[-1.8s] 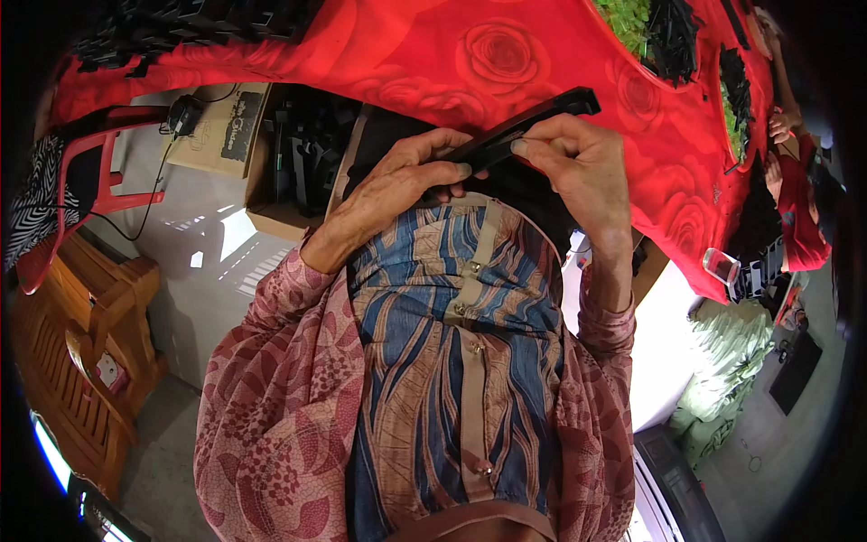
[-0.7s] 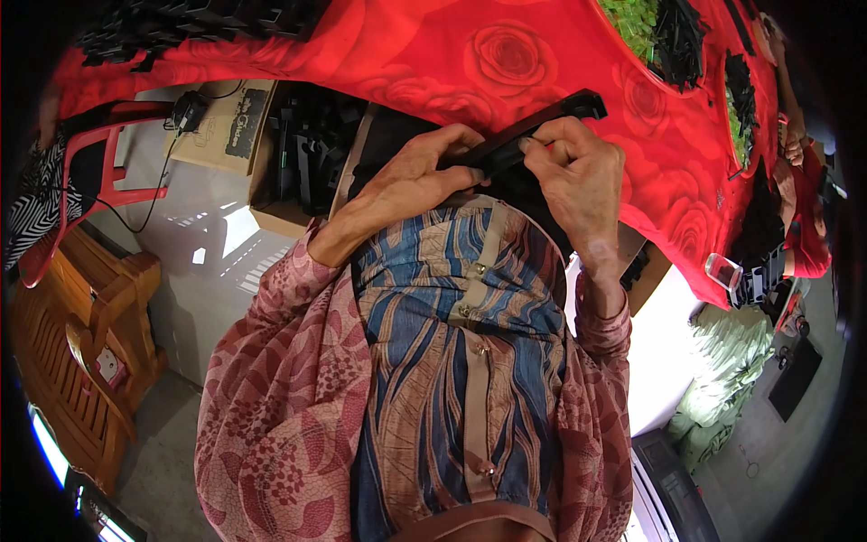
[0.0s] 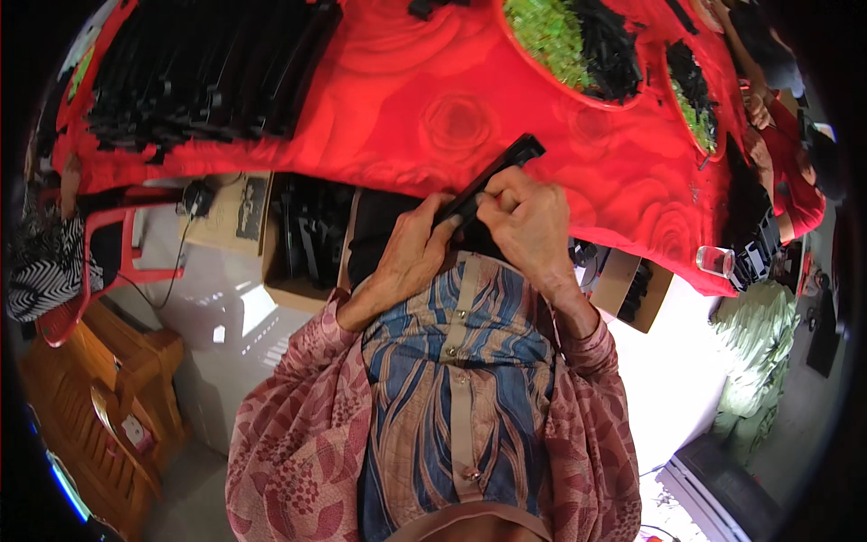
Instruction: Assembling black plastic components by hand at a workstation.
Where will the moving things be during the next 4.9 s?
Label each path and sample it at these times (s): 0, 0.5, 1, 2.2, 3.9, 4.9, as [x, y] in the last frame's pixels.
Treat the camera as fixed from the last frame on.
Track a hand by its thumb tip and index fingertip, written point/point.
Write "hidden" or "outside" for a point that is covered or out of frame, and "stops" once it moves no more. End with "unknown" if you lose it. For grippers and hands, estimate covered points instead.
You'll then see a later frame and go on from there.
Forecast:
long black plastic bracket: [478, 188] [474, 185] [479, 192] [477, 186] [458, 240] [457, 248]
left hand: [454, 220]/[457, 212] [456, 209]/[449, 198] [467, 213]/[461, 197] [453, 208]/[451, 196] [439, 250]/[436, 235] [440, 257]/[438, 241]
right hand: [487, 198]/[495, 199] [485, 194]/[492, 195] [495, 199]/[503, 203] [485, 196]/[495, 196] [465, 258]/[476, 237] [464, 266]/[474, 245]

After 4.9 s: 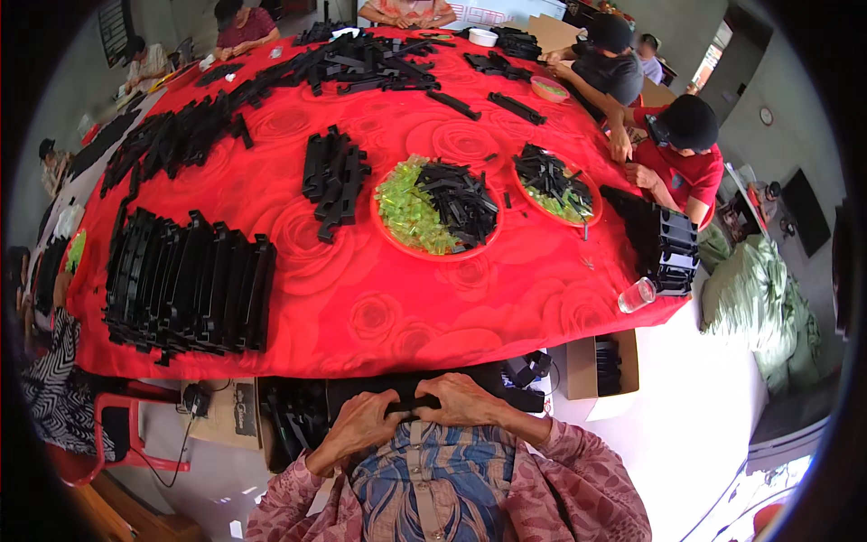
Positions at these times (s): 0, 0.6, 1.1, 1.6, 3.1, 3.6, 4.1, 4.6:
long black plastic bracket: [409, 404] [401, 404] [409, 392] [404, 399] [398, 398] [399, 375] [397, 362] [403, 360]
left hand: [398, 414]/[394, 404] [389, 419]/[387, 406] [400, 402]/[397, 397] [397, 409]/[391, 404] [392, 412]/[391, 403] [379, 373]/[408, 380] [395, 370]/[406, 365] [411, 382]/[393, 355]
right hand: [418, 414]/[423, 398] [408, 419]/[411, 405] [424, 399]/[422, 391] [418, 404]/[421, 397] [416, 402]/[415, 391] [449, 333]/[454, 324] [421, 361]/[421, 353] [415, 368]/[417, 363]

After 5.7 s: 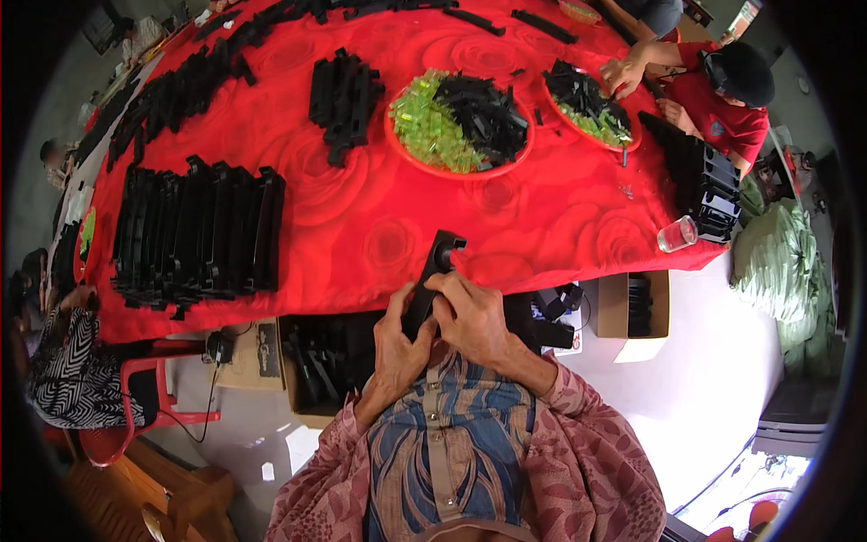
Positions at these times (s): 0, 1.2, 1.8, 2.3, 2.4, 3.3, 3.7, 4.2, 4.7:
long black plastic bracket: [425, 291] [424, 275] [415, 276] [419, 277] [421, 283] [414, 333] [377, 312] stops
left hand: [432, 317]/[414, 286] [421, 284]/[424, 264] [410, 287]/[417, 269] [415, 284]/[428, 279] [414, 288]/[420, 278] [374, 297]/[401, 304] [313, 260]/[334, 276] [324, 253]/[340, 274] [342, 265]/[352, 284]
right hand: [443, 298]/[433, 285] [436, 309]/[423, 260] [433, 300]/[420, 275] [429, 305]/[423, 288] [431, 311]/[423, 292] [446, 333]/[443, 320] [406, 327]/[403, 320] [385, 321]/[400, 327] [386, 321]/[398, 334]

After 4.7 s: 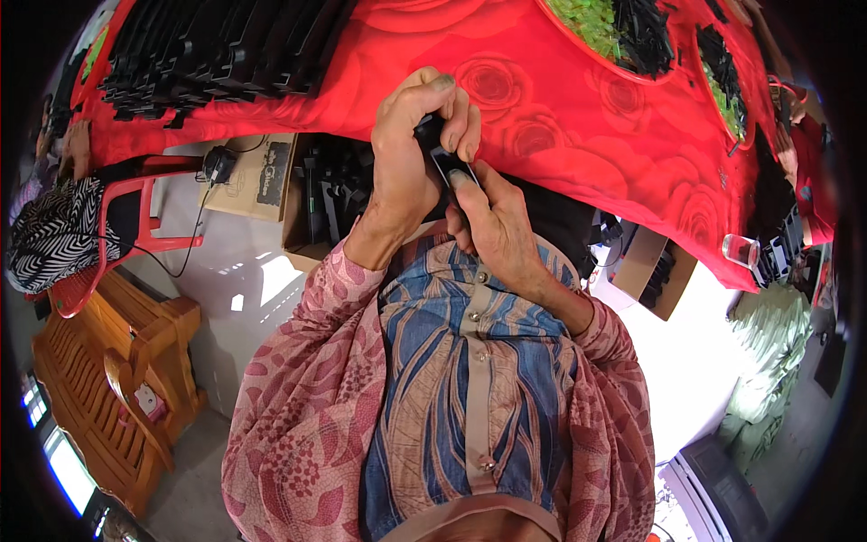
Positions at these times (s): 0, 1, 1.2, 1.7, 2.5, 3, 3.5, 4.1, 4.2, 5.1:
long black plastic bracket: [450, 165] [451, 167] [453, 166] [451, 172] [451, 179] [446, 174] [439, 181] [438, 180] [448, 179] [451, 165]
right hand: [452, 179]/[456, 198] [456, 179]/[448, 183] [454, 176]/[451, 189] [462, 193]/[450, 171] [456, 194]/[454, 182] [458, 197]/[451, 168] [449, 198]/[454, 179] [451, 201]/[461, 180] [458, 192]/[469, 186] [445, 179]/[440, 172]

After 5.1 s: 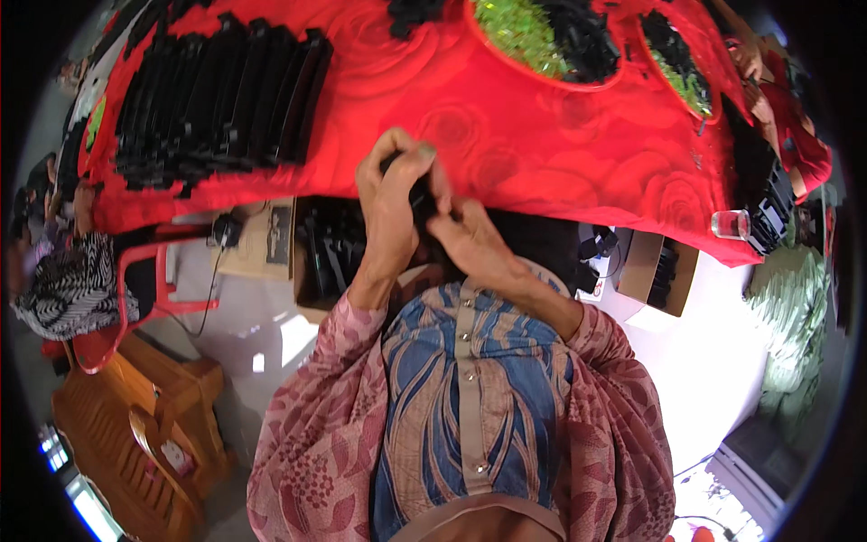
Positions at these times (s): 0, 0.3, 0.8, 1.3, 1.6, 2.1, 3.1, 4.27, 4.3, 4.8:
long black plastic bracket: [424, 210] [409, 198] [396, 198] [403, 190] [421, 168] [448, 175] [465, 186] [464, 197] [463, 198] [460, 223]
left hand: [424, 149]/[416, 172] [373, 126]/[382, 147] [357, 132]/[368, 152] [345, 123]/[381, 148] [384, 157]/[432, 151] [436, 193]/[442, 163] [449, 216]/[448, 178] [442, 216]/[446, 192] [441, 216]/[446, 190] [440, 232]/[446, 209]
right hand: [424, 223]/[419, 218] [417, 212]/[414, 204] [409, 210]/[418, 212] [412, 203]/[412, 203] [430, 184]/[428, 168] [456, 188]/[469, 189] [472, 196]/[483, 155] [471, 200]/[473, 165] [472, 202]/[473, 166] [478, 224]/[487, 195]

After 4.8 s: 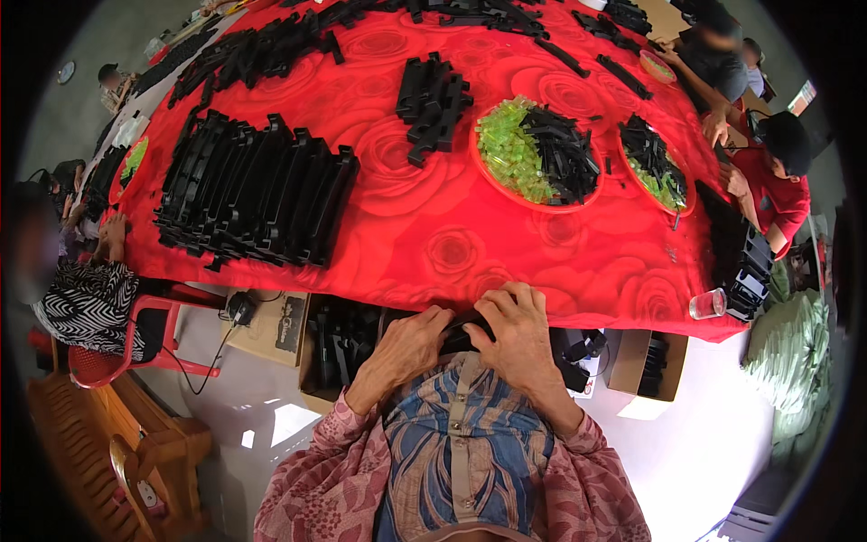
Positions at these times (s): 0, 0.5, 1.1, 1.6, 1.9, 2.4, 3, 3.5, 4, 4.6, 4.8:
long black plastic bracket: [458, 329] [458, 332] [461, 341] [409, 342] [335, 338] hidden hidden hidden hidden hidden hidden
long black plastic bracket: [428, 133] [428, 133] [428, 133] [428, 133] [428, 133] [428, 133] [428, 133] [428, 133] [428, 133] [442, 107] [451, 115]
left hand: [441, 337]/[447, 317] [444, 341]/[448, 322] [456, 347]/[450, 335] [395, 359]/[386, 338] [343, 358]/[327, 347] [371, 301]/[361, 286] [359, 326]/[359, 313] [365, 314]/[357, 292] [395, 355]/[407, 354] [453, 130]/[430, 114] [437, 129]/[433, 130]
right hand: [473, 331]/[481, 307] [475, 332]/[489, 319] [474, 342]/[484, 334] [491, 312]/[497, 296] [479, 321]/[485, 312] [474, 333]/[481, 327] [473, 335]/[482, 330] stops

